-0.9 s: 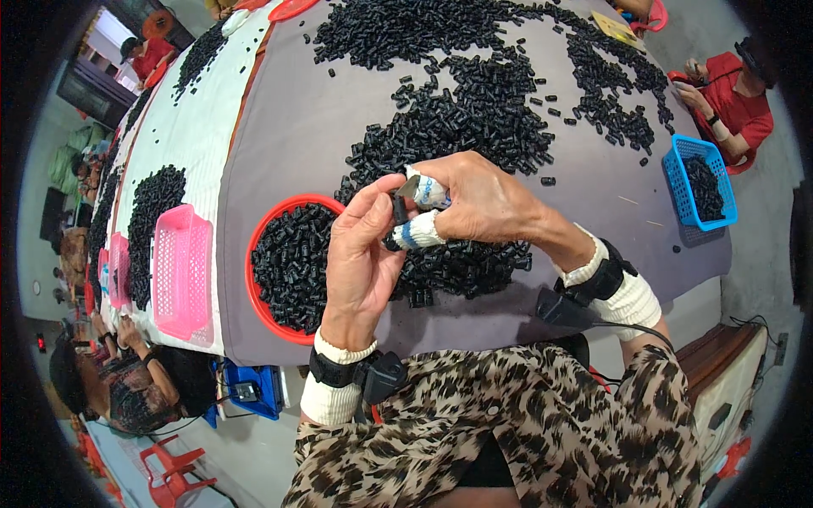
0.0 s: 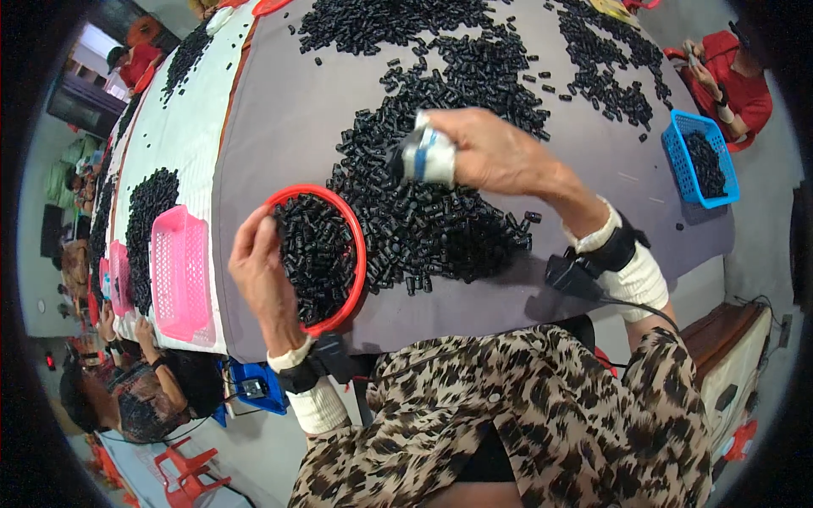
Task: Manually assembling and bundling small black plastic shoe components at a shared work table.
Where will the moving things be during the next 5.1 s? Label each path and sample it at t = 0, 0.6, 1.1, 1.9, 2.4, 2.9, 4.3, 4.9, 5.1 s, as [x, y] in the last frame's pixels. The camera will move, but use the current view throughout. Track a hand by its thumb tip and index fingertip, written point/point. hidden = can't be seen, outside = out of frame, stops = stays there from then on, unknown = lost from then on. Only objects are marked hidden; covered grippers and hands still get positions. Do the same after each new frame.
small metal trimming blade: [412, 137] [460, 148] [429, 144] [402, 139] [408, 136] [386, 154] [387, 172] [389, 161] [384, 166]
small black plastic component: hidden hidden [379, 168] [381, 168] [359, 165] [365, 177] [380, 190] stops
left hand: [265, 222]/[264, 207] [409, 215]/[407, 197] [365, 162]/[373, 147] [368, 173]/[378, 155] [330, 161]/[355, 140] [338, 175]/[357, 145] [358, 174]/[384, 151] [350, 170]/[374, 145] [350, 175]/[374, 151]
right hand: [413, 170]/[425, 162] [469, 171]/[477, 173] [424, 182]/[434, 172] [393, 169]/[399, 150] [386, 186]/[400, 155] [378, 205]/[393, 169] [391, 207]/[391, 178] [385, 215]/[403, 184] [385, 221]/[400, 186]

